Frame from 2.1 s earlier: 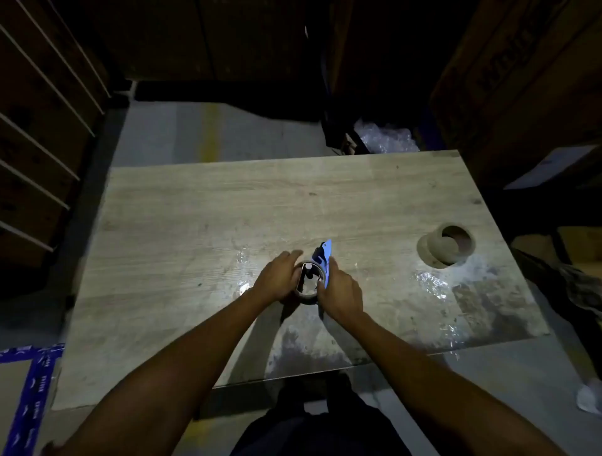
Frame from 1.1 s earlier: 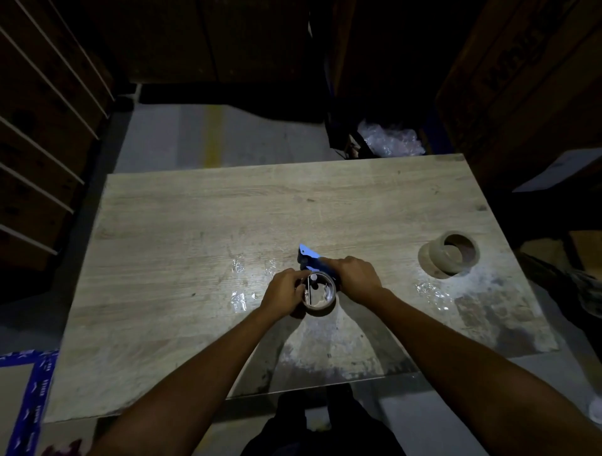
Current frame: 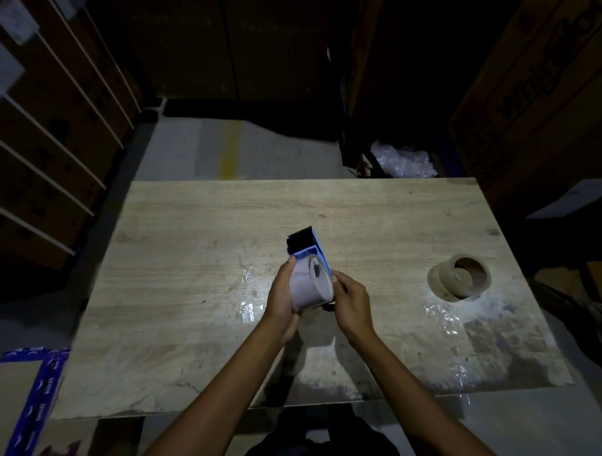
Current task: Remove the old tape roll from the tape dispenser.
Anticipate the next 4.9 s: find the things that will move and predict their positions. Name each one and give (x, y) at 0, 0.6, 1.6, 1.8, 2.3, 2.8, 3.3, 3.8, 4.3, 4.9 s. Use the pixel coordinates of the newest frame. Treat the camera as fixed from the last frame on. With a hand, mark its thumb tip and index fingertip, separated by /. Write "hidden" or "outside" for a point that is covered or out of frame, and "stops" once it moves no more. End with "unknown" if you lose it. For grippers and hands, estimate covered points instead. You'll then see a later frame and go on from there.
blue tape dispenser: (308, 250) (303, 241) (310, 234) (301, 240) (284, 241) (277, 242) (279, 242) (290, 245) (305, 267) (289, 284)
empty cardboard tape roll: (311, 282) (320, 275) (319, 271) (316, 272) (304, 268) (305, 265) (304, 269) (327, 262) (363, 248) (312, 284)
left hand: (295, 262)/(311, 263) (309, 262)/(288, 233) (301, 244)/(317, 238) (304, 253)/(309, 238) (279, 252)/(302, 245) (280, 251)/(302, 243) (279, 252)/(286, 243) (290, 256)/(299, 245) (295, 269)/(303, 264) (288, 280)/(293, 281)
right hand: (332, 277)/(320, 271) (328, 249)/(302, 253) (316, 259)/(332, 239) (304, 269)/(325, 244) (286, 276)/(298, 259) (291, 280)/(304, 260) (284, 269)/(325, 253) (305, 258)/(363, 240) (349, 244)/(393, 238) (311, 283)/(313, 293)

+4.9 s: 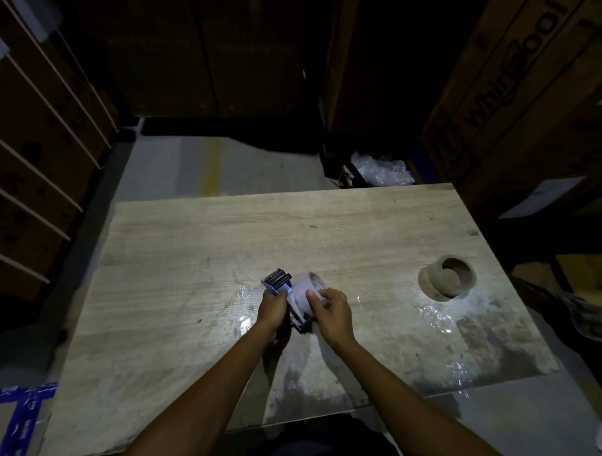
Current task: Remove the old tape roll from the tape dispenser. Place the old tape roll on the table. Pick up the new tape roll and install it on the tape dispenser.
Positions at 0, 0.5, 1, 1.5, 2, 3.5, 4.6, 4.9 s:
blue tape dispenser: (286, 296) (290, 299) (301, 307) stops
empty cardboard tape roll: (309, 294) (312, 288) (344, 256) (398, 237) (415, 235) (426, 236) stops
full clear tape roll: (451, 276) (451, 276) (451, 276) (451, 276) (451, 276) (454, 275) (420, 270) (390, 273)
left hand: (285, 291)/(290, 292) (276, 278)/(274, 274) (323, 245)/(333, 239) (421, 227)/(409, 205) (447, 230)/(444, 204) (393, 263)/(398, 259) (426, 286)/(410, 257) (394, 288)/(377, 256)
right hand: (309, 293)/(312, 303) (300, 297)/(327, 266) (339, 269)/(373, 232) (417, 237)/(382, 234) (445, 235)/(413, 230) (463, 252)/(477, 246) (429, 278)/(421, 286) (407, 281)/(395, 285)

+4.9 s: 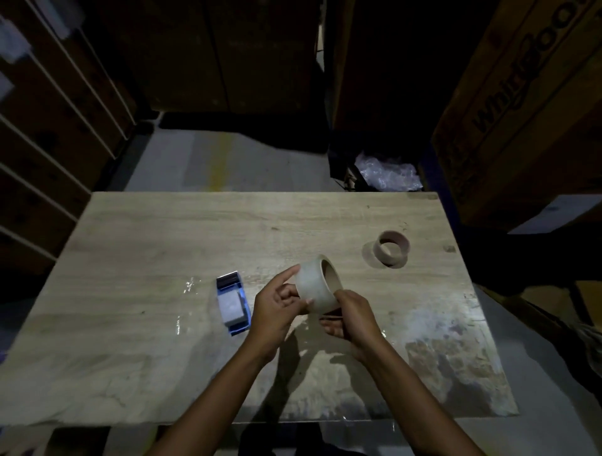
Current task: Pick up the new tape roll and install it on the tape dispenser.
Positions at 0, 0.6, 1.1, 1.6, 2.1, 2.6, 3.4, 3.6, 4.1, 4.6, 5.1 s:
blue tape dispenser: (233, 304) (233, 304) (233, 304) (233, 304) (233, 304) (235, 302) (248, 266) (250, 255) (257, 245) (278, 234) (274, 236)
full clear tape roll: (318, 285) (256, 273) (210, 275) (199, 276) (267, 291) (264, 304) (265, 295) (268, 286) (291, 274) (330, 254) (322, 255)
left hand: (310, 303)/(299, 266) (239, 291)/(233, 249) (191, 267)/(212, 253) (180, 269)/(202, 255) (205, 298)/(208, 297) (230, 285)/(218, 297) (244, 280)/(246, 268) (245, 269)/(249, 253) (254, 260)/(266, 245) (263, 238)/(272, 220) (267, 233)/(278, 221)
right hand: (334, 295)/(324, 299) (233, 291)/(281, 248) (191, 303)/(240, 246) (189, 289)/(236, 253) (278, 299)/(274, 296) (262, 312)/(265, 304) (276, 299)/(268, 276) (283, 292)/(273, 261) (307, 266)/(290, 255) (333, 259)/(314, 245) (327, 257)/(306, 249)

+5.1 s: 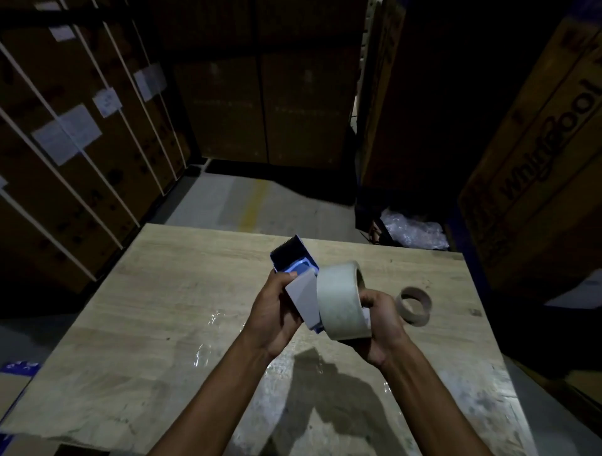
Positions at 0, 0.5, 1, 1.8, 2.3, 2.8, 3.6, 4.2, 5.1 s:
blue tape dispenser: (301, 278) (258, 273) (228, 281) (166, 286) (168, 266) (148, 270) (108, 270) (96, 269) (62, 257)
full clear tape roll: (343, 301) (326, 302) (310, 307) (271, 333) (251, 358) (252, 316) (251, 308) (255, 313) (246, 308)
left hand: (296, 275)/(305, 266) (279, 272)/(271, 249) (277, 284)/(277, 263) (257, 275)/(276, 278) (254, 276)/(256, 259) (244, 278)/(252, 261) (232, 287)/(241, 263) (221, 268)/(232, 245) (209, 271)/(213, 237)
right hand: (348, 304)/(329, 294) (334, 308)/(321, 292) (324, 295)/(312, 281) (259, 334)/(271, 294) (264, 350)/(254, 314) (257, 293)/(253, 287) (262, 289)/(279, 308) (258, 297)/(261, 289) (248, 281)/(243, 285)

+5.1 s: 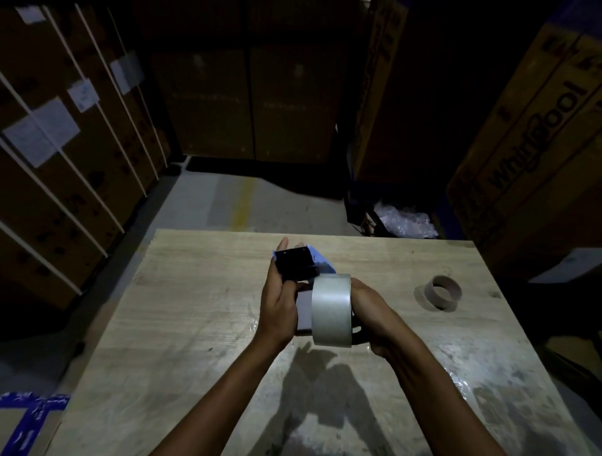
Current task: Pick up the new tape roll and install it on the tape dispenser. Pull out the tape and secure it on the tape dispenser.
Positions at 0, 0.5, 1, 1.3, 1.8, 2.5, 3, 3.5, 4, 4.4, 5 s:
blue tape dispenser: (304, 275) (306, 258) (320, 262) (338, 268) (341, 305) (335, 343) (336, 342) (338, 347) (332, 344) (330, 348) (332, 349)
full clear tape roll: (332, 310) (320, 300) (327, 308) (343, 315) (345, 341) (343, 376) (349, 375) (350, 383) (333, 383) (330, 380) (333, 384)
left hand: (293, 276)/(291, 240) (298, 271)/(321, 270) (319, 280)/(348, 283) (325, 283)/(345, 265) (330, 315)/(318, 299) (327, 349)/(325, 337) (334, 339)/(334, 342) (334, 339)/(325, 345) (328, 352)/(333, 353) (316, 347)/(321, 354) (327, 355)/(332, 357)
right hand: (332, 283)/(322, 287) (344, 271)/(343, 269) (332, 273)/(356, 272) (354, 293)/(358, 261) (345, 344)/(346, 306) (342, 356)/(340, 343) (351, 344)/(346, 344) (351, 346)/(348, 351) (335, 350)/(332, 353) (339, 350)/(337, 356) (341, 342)/(340, 347)

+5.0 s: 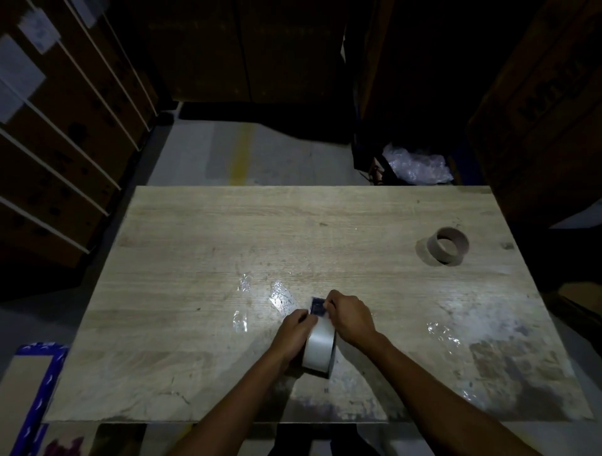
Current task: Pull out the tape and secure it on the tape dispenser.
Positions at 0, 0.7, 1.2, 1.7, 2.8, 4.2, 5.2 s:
blue tape dispenser: (319, 309) (325, 305) (319, 282) (308, 253) (326, 232) (346, 222) (352, 179)
full clear tape roll: (319, 343) (323, 338) (327, 320) (316, 296) (330, 287) (346, 280) (362, 239)
left hand: (314, 315)/(319, 317) (321, 311)/(322, 302) (326, 293)/(323, 272) (320, 259)/(318, 238) (345, 251)/(334, 213) (358, 239)/(348, 197) (346, 160)/(353, 155)
right hand: (330, 301)/(330, 306) (332, 295)/(333, 304) (328, 259)/(328, 268) (316, 226)/(316, 233) (334, 177)/(338, 193) (350, 193)/(350, 194) (363, 196)/(330, 218)

